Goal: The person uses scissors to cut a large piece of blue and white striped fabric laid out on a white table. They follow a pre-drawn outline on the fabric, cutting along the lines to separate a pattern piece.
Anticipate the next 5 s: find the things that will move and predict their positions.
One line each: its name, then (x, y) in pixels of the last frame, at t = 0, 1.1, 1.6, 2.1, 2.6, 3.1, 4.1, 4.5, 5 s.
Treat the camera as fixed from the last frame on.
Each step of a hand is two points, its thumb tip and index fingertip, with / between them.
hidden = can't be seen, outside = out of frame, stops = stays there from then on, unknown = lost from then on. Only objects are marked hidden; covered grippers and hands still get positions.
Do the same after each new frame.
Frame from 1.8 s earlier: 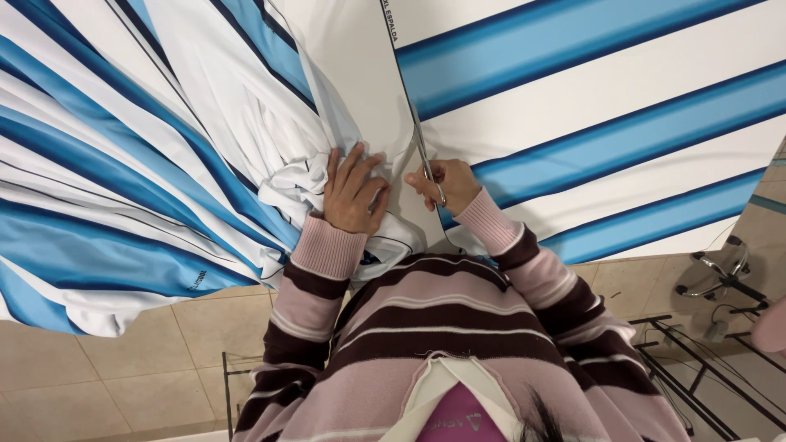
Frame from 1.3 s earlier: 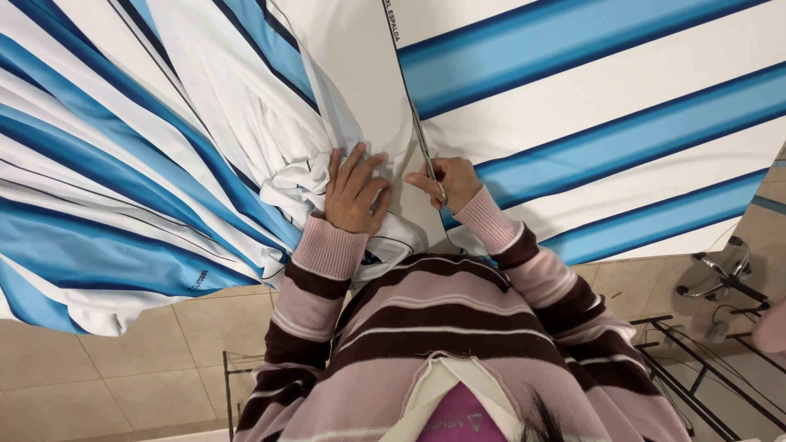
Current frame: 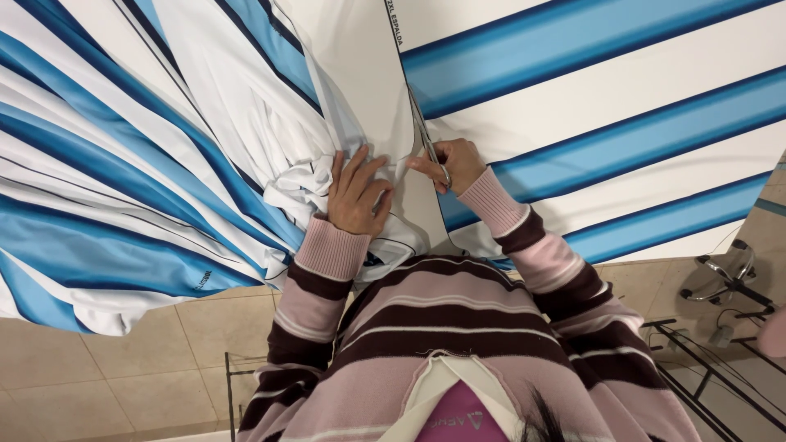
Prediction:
metal scissors: (430, 147) (428, 129) (425, 115) (425, 112) (424, 97) (423, 97) (420, 81) (419, 70) (418, 64)
left hand: (385, 192)/(384, 189) (386, 192)/(385, 190) (387, 194)/(385, 192) (388, 191)/(385, 189) (389, 191)/(386, 189) (395, 200)/(389, 180) (381, 79)/(355, 24) stops
right hand: (408, 163)/(425, 176) (406, 147)/(424, 162) (399, 125)/(423, 143) (400, 128)/(428, 143) (395, 102)/(422, 125) (394, 108)/(424, 126) (394, 92)/(421, 116) (393, 81)/(419, 107) (389, 73)/(421, 98)

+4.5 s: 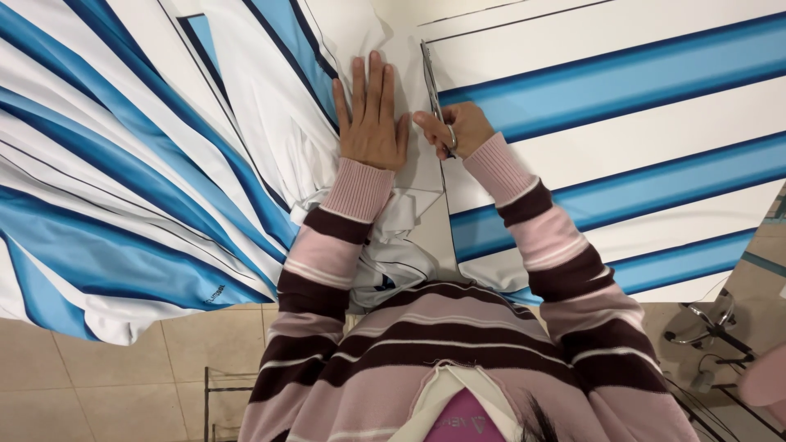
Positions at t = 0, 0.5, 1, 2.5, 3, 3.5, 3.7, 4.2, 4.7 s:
metal scissors: (438, 108) (438, 102) (435, 86) (563, 135) (539, 28) (644, 221) (619, 257) (634, 253) (647, 250)
blue and white striped jersey panel: (626, 156) (626, 156) (626, 156) (741, 167) (746, 41) (775, 171) (748, 194) (686, 218) (699, 246)
left hand: (402, 113)/(384, 65) (404, 113)/(385, 65) (402, 117)/(387, 66) outside (408, 13)/outside (458, 188)/(469, 155) (453, 216)/(470, 185) (449, 252)/(454, 226) (463, 243)/(459, 221)
right hand: (415, 117)/(435, 141) (411, 109)/(438, 132) (410, 97)/(433, 120) (541, 140)/(585, 117) (524, 50)/(557, 1) (625, 229)/(654, 222) (603, 259)/(629, 256) (619, 256)/(645, 250) (628, 254)/(653, 249)

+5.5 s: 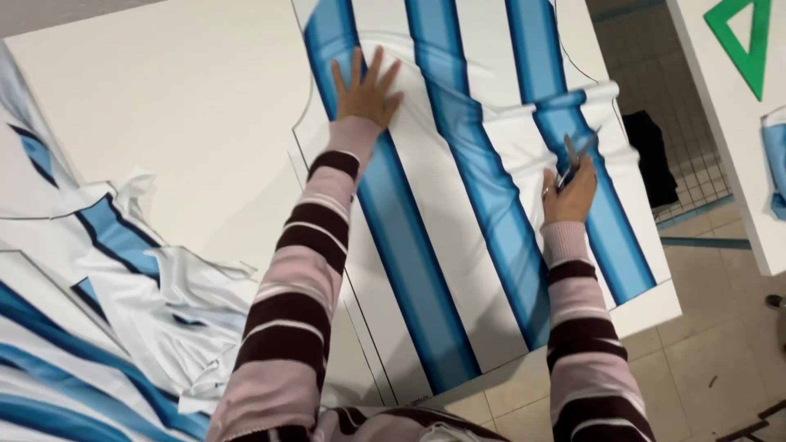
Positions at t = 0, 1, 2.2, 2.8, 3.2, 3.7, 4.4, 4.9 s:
metal scissors: (571, 166) (559, 198) (423, 417) (402, 408) (405, 410) (405, 404) (399, 395) (394, 386)
blue and white striped jersey panel: (473, 178) (428, 161) (453, 266) (448, 286) (450, 286) (448, 284) (444, 280) (445, 277)
left hand: (402, 92)/(398, 59) (369, 309)/(353, 283) (374, 383)/(357, 378) stops
right hand: (547, 171)/(587, 153) (542, 208)/(560, 190) outside/(421, 434) (391, 429)/(401, 425) (392, 432)/(405, 430) (394, 425)/(404, 423) (386, 420)/(404, 420) (379, 405)/(393, 408)

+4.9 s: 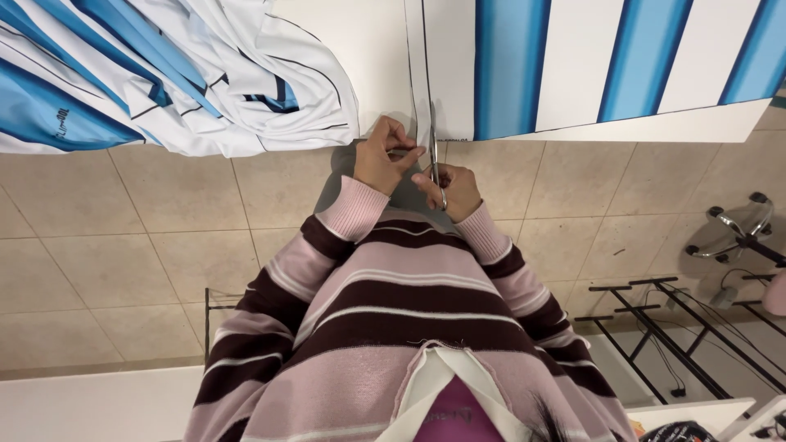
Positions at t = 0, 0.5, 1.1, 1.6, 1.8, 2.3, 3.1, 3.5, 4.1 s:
metal scissors: (436, 166) (438, 163) (439, 146) (441, 140) (442, 132) (443, 128) (448, 111) (448, 106) (452, 97)
blue and white striped jersey panel: (599, 56) (600, 52) (602, 50) (604, 52) (606, 51) (607, 53) (612, 53) (614, 53) (620, 56)
left hand: (421, 150)/(400, 139) (422, 149)/(402, 140) (420, 150)/(403, 142) (420, 153)/(405, 144) (421, 154)/(403, 146) (422, 156)/(403, 147) (425, 162)/(407, 152) (425, 165)/(407, 153) (427, 172)/(411, 159)
right hand: (415, 178)/(422, 187) (414, 179)/(428, 188) (418, 159)/(429, 176) (419, 155)/(435, 177) (420, 147)/(435, 168) (421, 144)/(436, 165) (424, 128)/(440, 150) (424, 122)/(438, 141) (426, 110)/(442, 136)

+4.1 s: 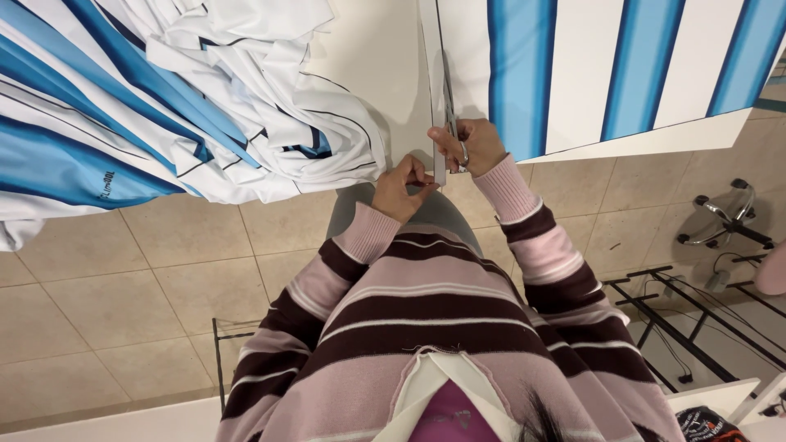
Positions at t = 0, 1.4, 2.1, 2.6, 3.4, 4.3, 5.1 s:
metal scissors: (452, 117) (612, 143) (442, 186) (442, 173) (444, 169) (443, 156) (445, 157)
blue and white striped jersey panel: (608, 68) (578, 28) (603, 82) (597, 79) stops
left hand: (433, 187)/(416, 177) (376, 130)/(372, 122) (410, 183)/(414, 174) stops
right hand: (429, 131)/(445, 153) (572, 156)/(632, 131) (431, 203)/(435, 207) (426, 194)/(433, 197) (427, 194)/(439, 198) (425, 175)/(435, 184) (426, 176)/(442, 186)

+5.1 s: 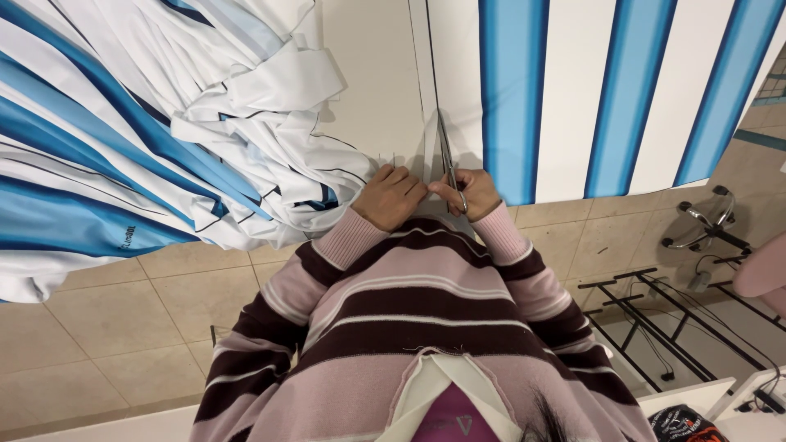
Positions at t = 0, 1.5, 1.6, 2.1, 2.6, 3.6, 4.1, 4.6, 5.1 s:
metal scissors: (448, 167) (449, 130) (448, 127) (449, 124) (443, 129) (435, 125) (436, 125) (437, 109) (435, 104)
blue and white striped jersey panel: (602, 91) (606, 88) (606, 87) (605, 86) (612, 76) (604, 81) (602, 75) (606, 72) (606, 70)
left hand: (418, 197)/(418, 190) (417, 201)/(416, 199) (417, 201)/(416, 199) (420, 201)/(417, 198) (382, 164)/(376, 142) (410, 135)/(409, 124) stops
right hand: (429, 186)/(445, 196) (431, 149)/(442, 165) (429, 145)/(440, 163) (429, 146)/(445, 161) (426, 146)/(439, 163) (414, 147)/(430, 163) (416, 149)/(434, 161) (417, 129)/(428, 145) (415, 126)/(430, 143)

